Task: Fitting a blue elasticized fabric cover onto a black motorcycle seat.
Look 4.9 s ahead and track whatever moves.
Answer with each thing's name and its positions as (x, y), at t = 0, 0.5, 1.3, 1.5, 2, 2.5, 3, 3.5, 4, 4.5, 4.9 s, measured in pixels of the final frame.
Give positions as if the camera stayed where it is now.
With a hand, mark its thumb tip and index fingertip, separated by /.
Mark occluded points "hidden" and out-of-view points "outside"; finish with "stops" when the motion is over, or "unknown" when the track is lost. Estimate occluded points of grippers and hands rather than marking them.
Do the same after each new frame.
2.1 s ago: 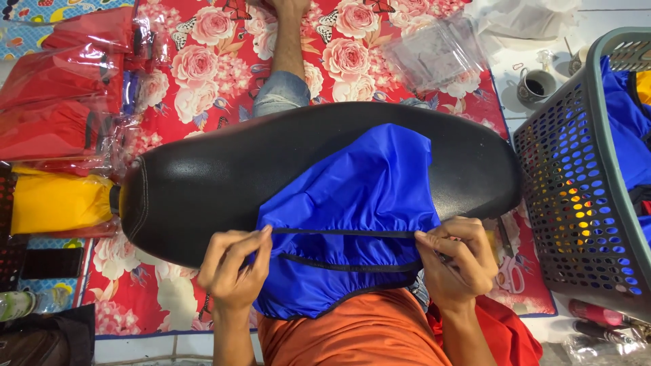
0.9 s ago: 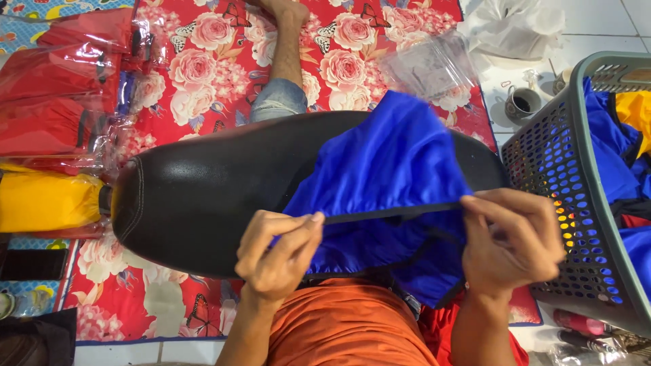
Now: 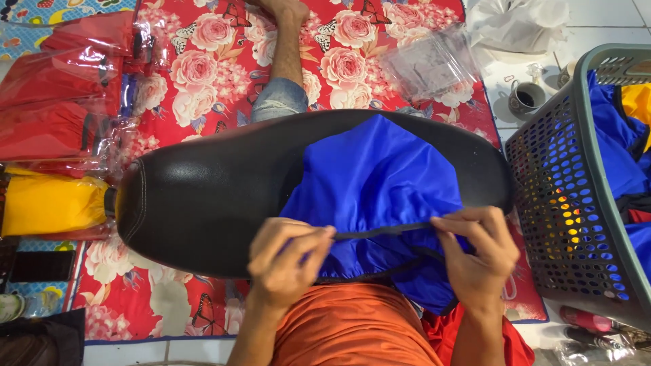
blue elasticized fabric seat cover: (374, 203) (373, 195) (367, 212) (365, 216) (366, 217) (359, 209) (362, 200) (349, 211) (347, 211) (353, 203) (356, 209)
left hand: (327, 230)/(326, 233) (324, 233)/(320, 229) (310, 218)/(313, 220) (295, 214)/(300, 234) (315, 233)/(313, 235) (275, 215)/(277, 218) (379, 247)/(369, 215) (333, 229)/(338, 226) (295, 233)/(298, 233) (347, 244)/(346, 241) (330, 242)/(334, 243)
right hand: (435, 228)/(439, 221) (392, 234)/(391, 225) (410, 214)/(402, 246) (409, 210)/(407, 244) (397, 224)/(389, 243) (408, 225)/(415, 230) (402, 230)/(407, 237) (432, 219)/(437, 222) (480, 215)/(491, 220) (437, 253)/(447, 209) (419, 239)/(416, 236)

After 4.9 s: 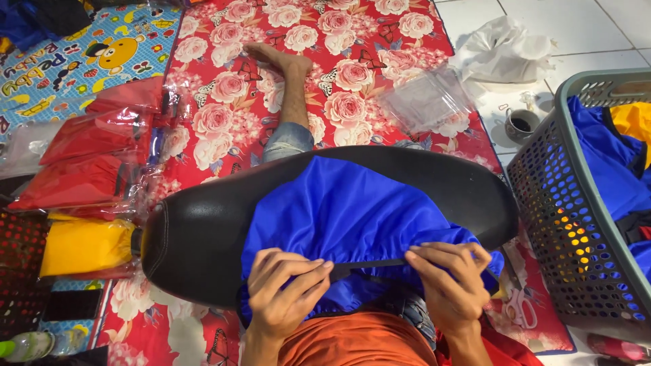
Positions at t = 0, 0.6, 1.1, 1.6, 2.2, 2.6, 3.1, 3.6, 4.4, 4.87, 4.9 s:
blue elasticized fabric seat cover: (348, 234) (340, 233) (332, 230) (329, 228) (311, 231) (308, 227) (316, 234) (309, 230) stops
left hand: (325, 266)/(328, 267) (322, 273)/(324, 265) (290, 231)/(290, 257) (295, 253)/(297, 248) (289, 296)/(267, 270) (323, 248)/(324, 250) (283, 244)/(287, 252) (318, 262)/(319, 252) (293, 244)/(293, 245) (327, 276)/(326, 271) (324, 274)/(321, 277)
right hand: (410, 260)/(406, 257) (387, 263)/(388, 249) (408, 219)/(410, 247) (377, 253)/(372, 246) (400, 243)/(401, 243) (404, 243)/(407, 250) (443, 240)/(439, 256) (420, 242)/(416, 231) (442, 239)/(443, 233) (402, 293)/(385, 283) (402, 292)/(391, 286)

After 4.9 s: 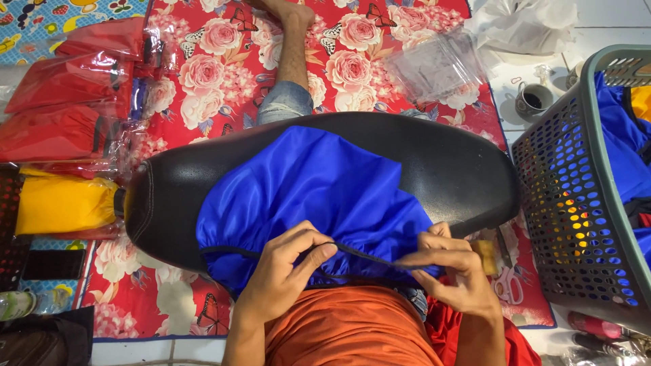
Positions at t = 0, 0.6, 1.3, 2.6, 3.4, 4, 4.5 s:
left hand: (332, 250)/(328, 253) (326, 235)/(325, 243) (324, 257)/(332, 254) (295, 211)/(292, 214) (322, 210)/(322, 222) (330, 233)/(339, 224) (348, 277)/(350, 271)
right hand: (411, 272)/(399, 266) (414, 225)/(414, 234) (445, 221)/(454, 231) (469, 210)/(479, 225) (424, 211)/(419, 233) (419, 224)/(424, 215) (448, 224)/(462, 235)

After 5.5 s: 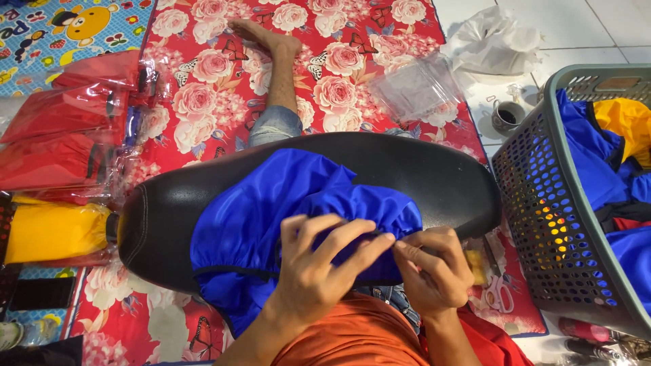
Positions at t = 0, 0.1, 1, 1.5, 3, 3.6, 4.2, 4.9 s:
blue elasticized fabric seat cover: (295, 208) (295, 204) (338, 225) (337, 219) (310, 226) (314, 223) (297, 236) (309, 252)
left hand: (377, 250)/(389, 237) (371, 237)/(380, 228) (324, 236)/(324, 237) (296, 228)/(296, 232) (345, 256)/(353, 246) (358, 265)/(355, 249) (362, 236)/(360, 232) (363, 227)/(353, 208)
right hand: (393, 242)/(401, 247) (390, 241)/(399, 246) (404, 224)/(416, 224) (444, 220)/(437, 230) (377, 242)/(366, 226) (359, 256)/(360, 246) (357, 255)/(357, 253) (364, 241)/(361, 232)

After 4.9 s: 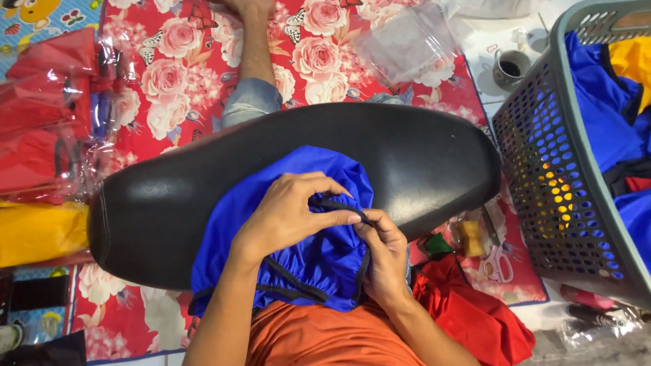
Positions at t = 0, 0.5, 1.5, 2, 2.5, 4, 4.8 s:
blue elasticized fabric seat cover: (300, 244) (297, 240) (306, 235) (320, 229) (307, 237) (303, 242) (299, 244)
pink-handled scissors: (494, 250) (494, 250) (494, 250) (494, 234) (492, 241) (403, 224) (402, 235)
left hand: (353, 216)/(342, 195) (353, 207)/(347, 190) (367, 198)/(366, 191) (365, 203)/(365, 199) (362, 193)/(360, 188) (352, 198)/(351, 190) (352, 199)/(352, 197)
right hand: (360, 225)/(356, 216) (368, 219)/(361, 210) (377, 209)/(369, 199) (497, 249)/(501, 250) (486, 253)/(502, 253) (405, 272)/(415, 259) (406, 274)/(420, 267)

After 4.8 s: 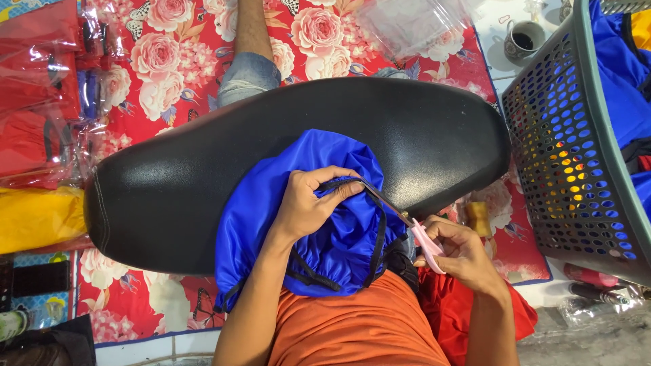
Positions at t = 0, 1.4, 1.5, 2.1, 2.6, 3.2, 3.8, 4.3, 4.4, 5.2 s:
blue elasticized fabric seat cover: (305, 232) (306, 234) (306, 234) (306, 236) (306, 236) (306, 237) (306, 234) (323, 218) (323, 216) (310, 232)
pink-handled scissors: (410, 222) (413, 223) (413, 223) (417, 221) (411, 224) (411, 224) (518, 193) (505, 220) (502, 218) (501, 258)
left hand: (360, 186)/(360, 183) (359, 191)/(363, 187) (359, 191)/(363, 187) (359, 194)/(362, 191) (362, 200)/(365, 197) (362, 203)/(363, 202) (358, 204)/(360, 192) (335, 209)/(341, 193) (327, 216)/(334, 199) (267, 217)/(263, 214)
right hand: (413, 261)/(427, 254) (422, 263)/(433, 254) (422, 262)/(435, 254) (419, 267)/(432, 254) (417, 265)/(429, 255) (421, 266)/(431, 257) (505, 231)/(509, 230) (497, 236)/(508, 234) (488, 236)/(505, 237) (385, 203)/(396, 201)

